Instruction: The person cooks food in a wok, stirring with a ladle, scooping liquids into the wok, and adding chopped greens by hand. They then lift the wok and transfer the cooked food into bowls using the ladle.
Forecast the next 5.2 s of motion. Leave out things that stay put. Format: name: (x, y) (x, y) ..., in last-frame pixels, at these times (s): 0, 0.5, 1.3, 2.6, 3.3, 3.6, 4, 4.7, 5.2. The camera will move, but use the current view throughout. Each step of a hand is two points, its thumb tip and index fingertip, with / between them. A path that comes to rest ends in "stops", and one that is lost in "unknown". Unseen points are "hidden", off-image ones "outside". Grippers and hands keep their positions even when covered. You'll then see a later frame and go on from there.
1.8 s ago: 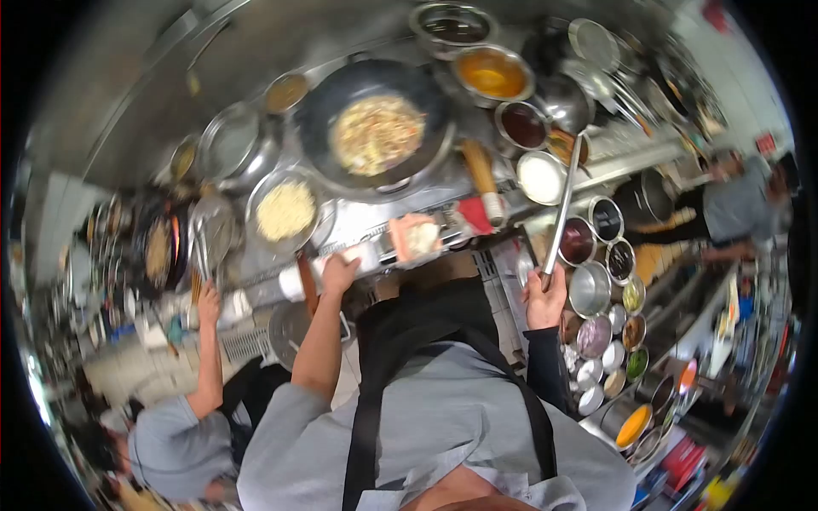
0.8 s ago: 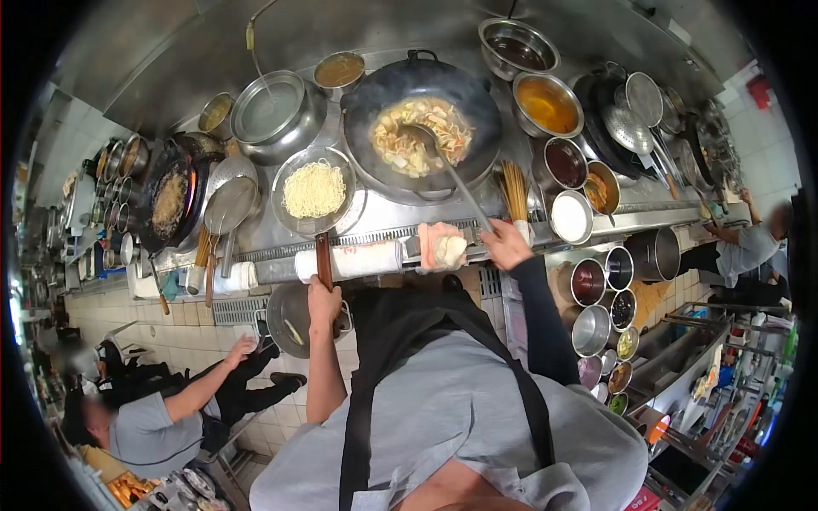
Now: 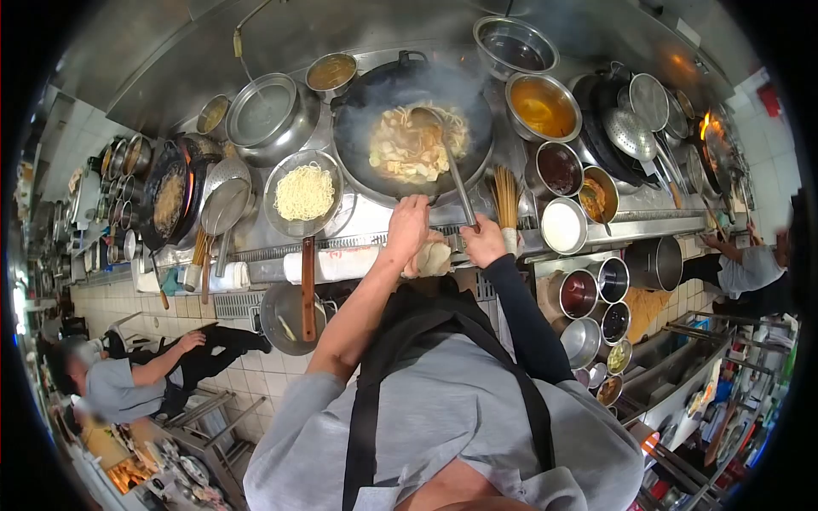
long-handled steel ladle: (452, 164) (463, 168) (453, 171) (480, 200) (445, 147) (433, 166) (439, 169) (455, 152) (479, 157)
left hand: (427, 211)/(426, 204) (422, 211)/(424, 203) (382, 244)/(374, 240) (361, 259)/(345, 258) stops
right hand: (466, 226)/(469, 225) (470, 237)/(472, 232) (487, 242)/(491, 233) (526, 277)/(527, 258) (448, 204)/(450, 206) (462, 233)/(464, 236) (469, 232)/(471, 228) (462, 212)/(473, 206) (489, 224)/(493, 219)

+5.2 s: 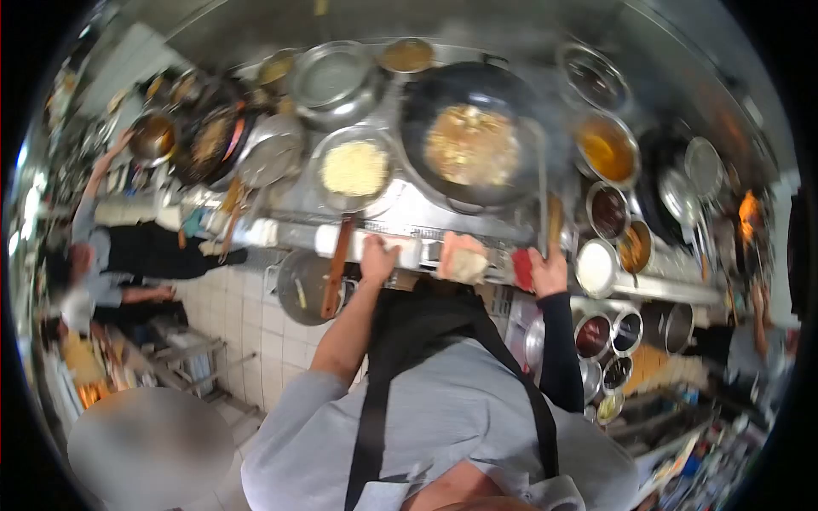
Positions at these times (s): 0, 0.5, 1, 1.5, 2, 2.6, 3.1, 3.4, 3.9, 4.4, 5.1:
long-handled steel ladle: (542, 183) (532, 162) (507, 187) (513, 189) (492, 190) (566, 226) (530, 167) (530, 149) (501, 201) (515, 249) (512, 190)
left hand: (398, 248)/(382, 245) (397, 248)/(382, 245) (398, 248)/(383, 245) (398, 249)/(382, 246) (398, 249)/(382, 245) (397, 249)/(382, 245) (397, 248)/(381, 244) (397, 250)/(382, 245) (397, 250)/(381, 244) (528, 216)/(532, 178) (427, 292)/(417, 257)
right hand: (534, 250)/(539, 246) (518, 219)/(521, 219) (521, 262)/(523, 257) (519, 254)/(526, 245) (508, 263)/(518, 245) (605, 305)/(610, 275) (508, 225)/(514, 221) (508, 195)/(513, 198) (542, 266)/(547, 248) (518, 317)/(528, 301) (499, 230)/(503, 228)

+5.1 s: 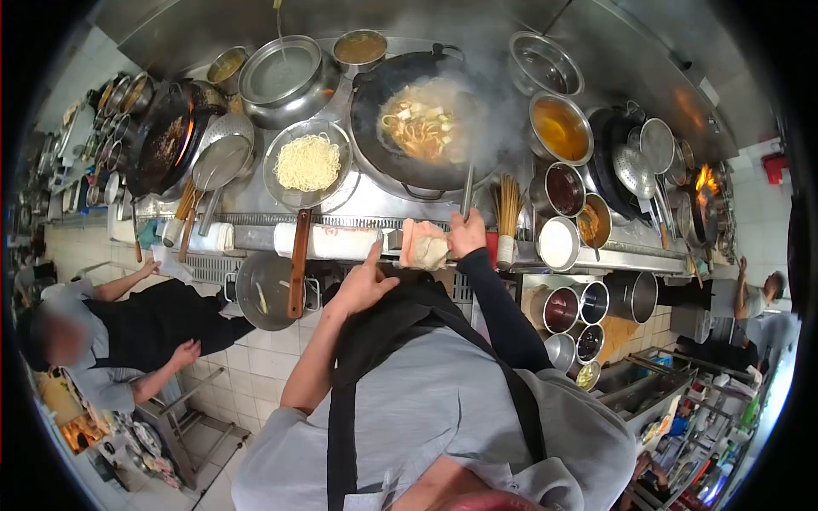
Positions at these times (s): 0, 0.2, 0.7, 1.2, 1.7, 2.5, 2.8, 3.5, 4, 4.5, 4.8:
long-handled steel ladle: (470, 172) (460, 149) (452, 156) (414, 66) (509, 64) (350, 13) outside (443, 144) (435, 140) (471, 176) (477, 157)
left hand: (394, 279)/(380, 245) (394, 267)/(423, 236) (360, 247)/(342, 238) (360, 247)/(341, 238) (359, 247)/(339, 234) (359, 246)/(339, 236) stops
right hand: (460, 212)/(463, 210) (466, 220)/(463, 218) (452, 222)/(458, 216) (413, 152)/(418, 146) (535, 82)/(520, 74) (367, 70)/(371, 71) (301, 33)/(308, 38) (434, 210)/(437, 212) (430, 195)/(431, 194) (448, 234)/(455, 226) (462, 218)/(464, 208)

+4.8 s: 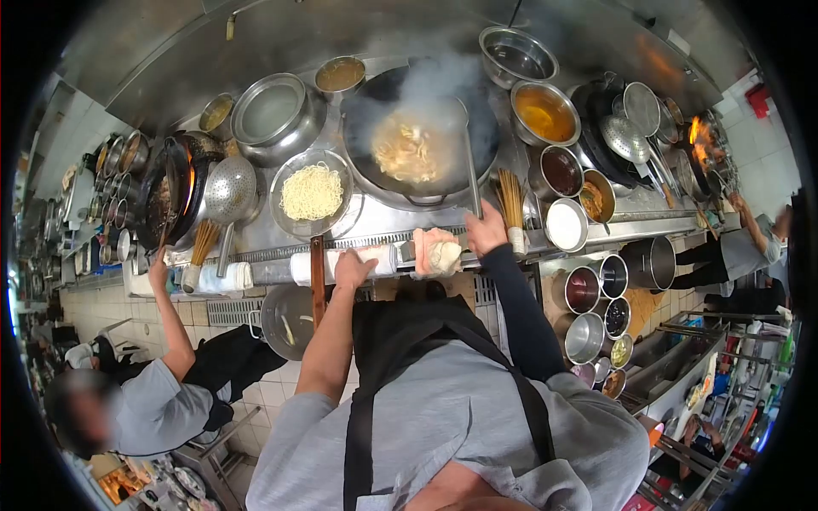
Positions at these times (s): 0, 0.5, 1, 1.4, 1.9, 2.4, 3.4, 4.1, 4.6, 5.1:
long-handled steel ladle: (469, 156) (437, 163) (464, 179) (465, 180) (478, 201) (444, 179) (471, 167) (469, 167) (512, 106) (503, 155)
right hand: (467, 216)/(467, 207) (485, 205)/(482, 187) (480, 247)/(485, 242) (480, 251)/(483, 245) (523, 254)/(521, 239) (478, 244)/(477, 244) (473, 236)/(474, 231) (473, 235)/(475, 231) (510, 177)/(506, 166) (510, 216)/(508, 216)

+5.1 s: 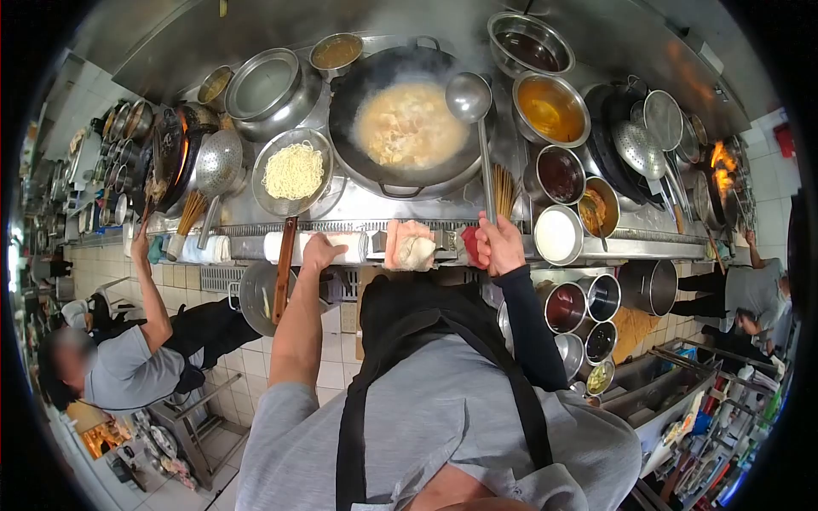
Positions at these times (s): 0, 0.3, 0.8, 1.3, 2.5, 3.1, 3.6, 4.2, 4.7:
long-handled steel ladle: (484, 151) (474, 153) (459, 144) (451, 144) (447, 145) (461, 158) (448, 159) (441, 187) (415, 209)
right hand: (483, 220)/(482, 220) (474, 208)/(477, 215) (463, 195)/(467, 202) (455, 191)/(459, 197) (462, 194)/(457, 194) (474, 211)/(470, 210) (464, 213)/(462, 213) (475, 249)/(463, 247) (467, 292)/(455, 282)

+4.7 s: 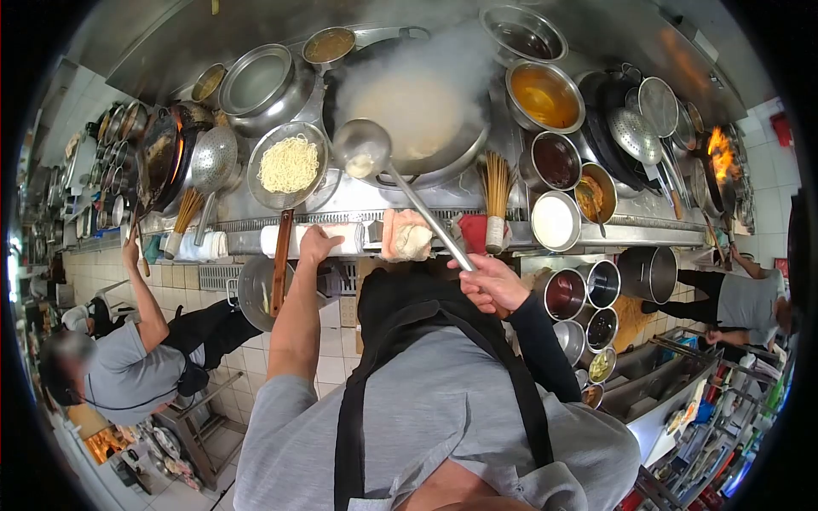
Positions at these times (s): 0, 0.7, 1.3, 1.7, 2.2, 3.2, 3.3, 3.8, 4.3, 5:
long-handled steel ladle: (409, 194) (466, 157) (441, 147) (440, 141) (404, 138) (463, 173) (462, 168) (455, 162) stops
right hand: (465, 277)/(452, 267) (483, 228)/(479, 222) (458, 206)/(456, 203) (452, 188)/(452, 190) (439, 194)/(428, 193) (512, 245)/(505, 235) (512, 238)/(505, 230) (510, 223)/(500, 218) stops

